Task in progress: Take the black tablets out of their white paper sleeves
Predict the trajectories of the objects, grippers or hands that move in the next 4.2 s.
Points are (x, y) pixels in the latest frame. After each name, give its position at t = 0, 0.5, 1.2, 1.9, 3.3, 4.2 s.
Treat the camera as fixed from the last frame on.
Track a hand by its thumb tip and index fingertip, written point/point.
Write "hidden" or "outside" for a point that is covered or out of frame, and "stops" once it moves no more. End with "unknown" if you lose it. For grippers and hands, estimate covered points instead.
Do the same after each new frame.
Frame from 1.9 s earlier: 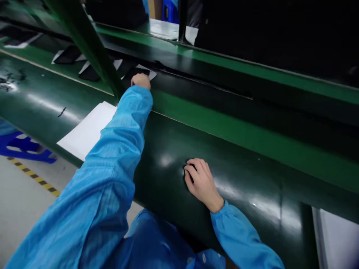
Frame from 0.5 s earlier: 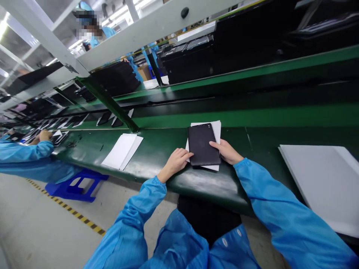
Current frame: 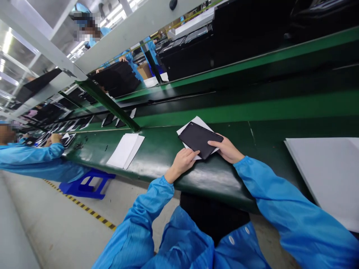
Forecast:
black tablet: (201, 140) (212, 129) (212, 127) (213, 131) (201, 139) hidden
white paper sleeve: (198, 126) (175, 144) (174, 132) (172, 131) (180, 133) (208, 141)
left hand: (193, 156)/(198, 152) (182, 160)/(184, 157) (184, 141)/(182, 144) (184, 136)/(181, 140) (193, 135)/(191, 143) (186, 133)/(180, 126)
right hand: (206, 142)/(208, 137) (227, 123)/(229, 125) (223, 127)/(225, 125) (225, 130)/(227, 127) (207, 137)/(202, 136) (217, 131)/(225, 129)

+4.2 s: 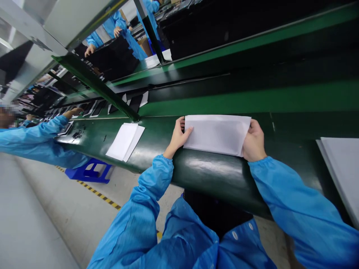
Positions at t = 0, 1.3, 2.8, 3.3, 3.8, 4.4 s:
white paper sleeve: (217, 134) (226, 122) outside (352, 167) stops
black tablet: (135, 103) (135, 103) (234, 154) (263, 170) (279, 105) (310, 131)
white paper sleeve: (144, 99) (144, 99) (240, 159) (236, 161) (218, 138) (208, 121)
left hand: (192, 125)/(185, 117) (159, 114)/(157, 108) (207, 140)/(211, 138) (209, 146)/(213, 145) (210, 164)/(209, 150) (222, 145)/(217, 142)
right hand: (230, 125)/(241, 121) (233, 128)/(238, 125) outside (238, 140)/(247, 134) (263, 109)/(269, 112) (253, 116)/(247, 117)

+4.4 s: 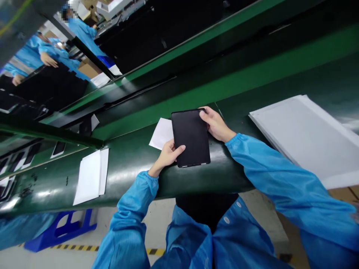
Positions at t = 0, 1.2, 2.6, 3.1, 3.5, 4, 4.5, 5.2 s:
black tablet: (191, 137) (180, 137) (182, 127) (189, 118) (189, 117) (186, 115) (187, 120) (180, 134)
white paper sleeve: (162, 134) (162, 134) (167, 146) (175, 139) (172, 143) (151, 118) (147, 133) (136, 148)
left hand: (187, 144)/(184, 142) (153, 135)/(156, 132) (149, 131)/(150, 130) (155, 136)/(151, 132) (150, 133)/(149, 135) (153, 135)/(149, 141) (162, 138)/(160, 144) (159, 133)/(156, 143)
right hand: (198, 112)/(198, 113) (195, 121)/(193, 119) (197, 119)/(198, 115) (204, 110)/(202, 102) (206, 110)/(203, 103) (201, 109)/(199, 106) (201, 113)/(200, 108) (192, 126)/(192, 121)

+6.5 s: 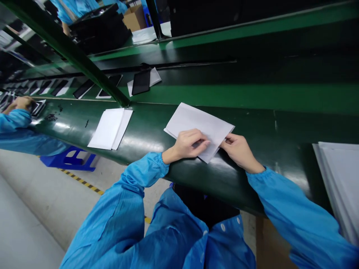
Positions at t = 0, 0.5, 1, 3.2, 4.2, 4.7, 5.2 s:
white paper sleeve: (199, 130) (213, 119) (216, 120) outside stops
black tablet: (141, 82) (141, 82) (147, 79) (157, 83) (217, 134) (222, 114) (231, 112)
white paper sleeve: (154, 77) (154, 77) (160, 76) (145, 88) (189, 132) (185, 122) (185, 123)
left hand: (210, 141)/(204, 144) (181, 113)/(181, 110) (167, 87)/(159, 85) (177, 86)/(176, 83) (182, 124)/(182, 118) (196, 117)/(187, 109) (174, 120)/(172, 123)
right hand: (210, 141)/(210, 137) (222, 134)/(224, 132) (227, 132)/(228, 131) (208, 125)/(210, 126) (224, 131)/(222, 121) (232, 122)/(221, 120) (222, 127)/(221, 122)

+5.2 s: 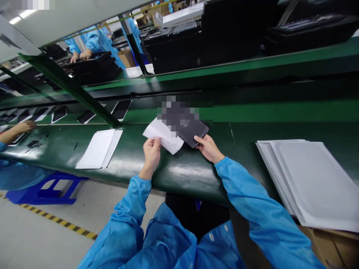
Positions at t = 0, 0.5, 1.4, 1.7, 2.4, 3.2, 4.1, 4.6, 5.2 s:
black tablet: (185, 125) (183, 121) (187, 132) (188, 134) (192, 139) hidden hidden hidden hidden
white paper sleeve: (162, 134) (144, 148) (144, 149) (144, 147) (168, 140) (189, 133) (293, 168) stops
black tablet: (121, 110) (121, 110) (121, 110) (121, 110) (121, 110) (121, 110) (138, 110) (146, 113) (185, 125)
white paper sleeve: (118, 119) (118, 119) (118, 119) (118, 119) (118, 119) (118, 119) (121, 116) (128, 120) (173, 126)
left hand: (157, 134)/(157, 137) (158, 147)/(148, 153) (162, 143)/(160, 148) (160, 136)/(158, 143) (187, 139)/(183, 145) (158, 127)/(158, 130) (139, 121)/(140, 118) (152, 119)/(155, 119) (181, 143)/(184, 144)
right hand: (193, 136)/(193, 133) (196, 135)/(194, 131) (199, 136)/(199, 132) (198, 137)/(198, 132) (193, 139)/(190, 142) (198, 130)/(194, 130) unknown

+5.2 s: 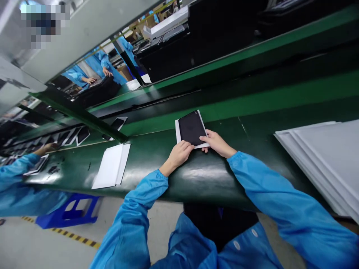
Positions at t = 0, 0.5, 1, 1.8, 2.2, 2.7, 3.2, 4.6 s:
black tablet: (192, 129) (212, 117) (203, 137) (210, 120) (210, 123) (208, 130) (199, 144) hidden
white paper sleeve: (179, 133) (190, 135) (189, 155) (190, 142) (169, 143) (163, 142) (159, 144) (185, 148)
left hand: (191, 148)/(194, 148) (198, 154)/(198, 153) (180, 139)/(178, 138) (198, 161)/(195, 152) (186, 148)/(184, 151) (179, 139)/(177, 145) (177, 139)/(173, 147) (201, 163)/(199, 165)
right hand: (196, 139)/(198, 137) (226, 115)/(226, 118) (214, 125)/(215, 129) (222, 119)/(222, 118) (221, 120)/(221, 119) (218, 125)/(218, 122) (205, 138)/(205, 134) (197, 149)/(207, 142)

